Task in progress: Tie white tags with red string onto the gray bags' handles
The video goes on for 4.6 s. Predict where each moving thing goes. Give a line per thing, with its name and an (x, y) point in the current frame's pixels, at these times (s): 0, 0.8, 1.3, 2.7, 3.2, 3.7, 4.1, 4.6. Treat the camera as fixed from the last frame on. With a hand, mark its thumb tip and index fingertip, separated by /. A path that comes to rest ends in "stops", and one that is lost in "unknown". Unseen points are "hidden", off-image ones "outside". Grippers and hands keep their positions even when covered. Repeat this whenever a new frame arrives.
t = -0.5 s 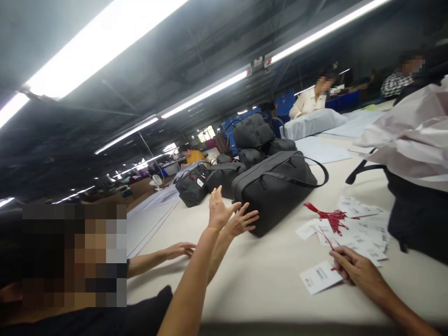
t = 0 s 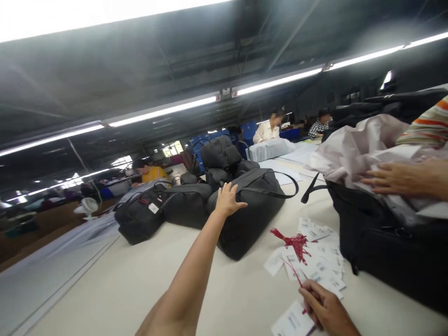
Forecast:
gray duffel bag: (249, 213) (214, 257) hidden hidden hidden hidden hidden hidden
white tag with red string: (293, 322) (296, 325) outside hidden hidden outside hidden hidden
left hand: (246, 204)/(237, 187) (150, 237)/(152, 237) unknown
right hand: (299, 291)/(303, 302) (305, 287)/(307, 298) (309, 287)/(307, 295) unknown

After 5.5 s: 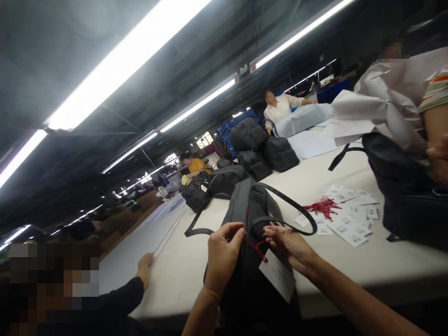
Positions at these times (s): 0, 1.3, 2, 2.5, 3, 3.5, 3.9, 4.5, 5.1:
white tag with red string: (277, 274) (272, 252) (270, 255) (270, 255) (271, 255) (272, 256) (273, 256) (274, 252) (271, 251)
left hand: (245, 228)/(245, 226) (245, 211)/(244, 213) (240, 213)/(241, 214) (242, 213)/(242, 213) (242, 214)/(242, 215) (245, 216)/(245, 219) (245, 216)/(245, 218) stops

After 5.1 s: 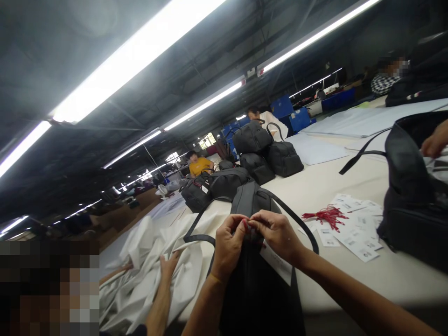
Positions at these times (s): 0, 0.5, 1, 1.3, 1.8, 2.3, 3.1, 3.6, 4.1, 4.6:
left hand: (247, 220)/(249, 221) (243, 224)/(246, 225) (246, 222)/(249, 221) (248, 226)/(251, 221) (248, 225)/(249, 226) (250, 227)/(251, 227) (249, 229)/(248, 228) (254, 231)/(249, 225) (252, 224)/(249, 223) (250, 223)/(247, 224)
right hand: (250, 222)/(249, 227) (249, 230)/(250, 234) (249, 220)/(249, 227) (247, 217)/(249, 224) (250, 219)/(245, 218) (253, 226)/(250, 227) (248, 231)/(245, 227) (248, 228)/(252, 230) (248, 224)/(250, 226) (249, 219)/(250, 222)

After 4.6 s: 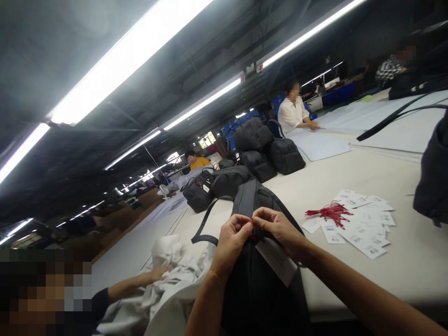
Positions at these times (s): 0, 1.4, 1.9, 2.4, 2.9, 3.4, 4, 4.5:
left hand: (255, 222)/(251, 224) (255, 222)/(258, 228) (252, 225)/(255, 235) (257, 227)/(260, 239) (254, 226)/(256, 237) (254, 227)/(257, 238) (255, 227)/(255, 240) (258, 231)/(260, 244)
right hand: (253, 218)/(254, 221) (253, 232)/(244, 217) (256, 227)/(258, 233) (270, 223)/(266, 226) (263, 224)/(255, 224) (263, 225)/(261, 229) (258, 227)/(248, 222) (265, 229)/(264, 234)

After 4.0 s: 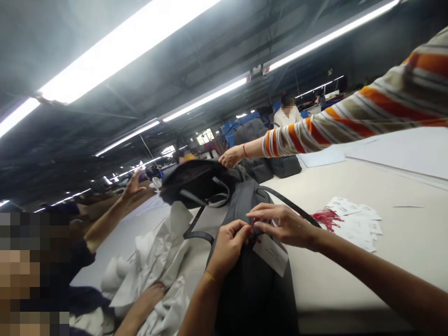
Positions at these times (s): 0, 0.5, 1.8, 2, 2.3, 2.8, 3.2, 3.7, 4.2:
gray duffel bag: (253, 261) (253, 261) (253, 261) (253, 261) (259, 263) (255, 265) (255, 249) (250, 228) hidden
white tag with red string: (270, 254) (273, 257) (289, 286) (310, 284) (302, 275) (292, 281) (292, 267) (287, 257) (287, 257)
left hand: (252, 225)/(251, 238) (255, 229)/(255, 242) (246, 227)/(244, 223) (255, 230)/(253, 226) (265, 237)/(265, 231) stops
right hand: (256, 225)/(246, 219) (262, 228)/(261, 233) (288, 285)/(278, 261) (312, 281)/(306, 279) (316, 276)/(312, 272) (297, 284)/(292, 266) (293, 265)/(296, 270) (350, 234)/(348, 229) (320, 218)/(316, 219)

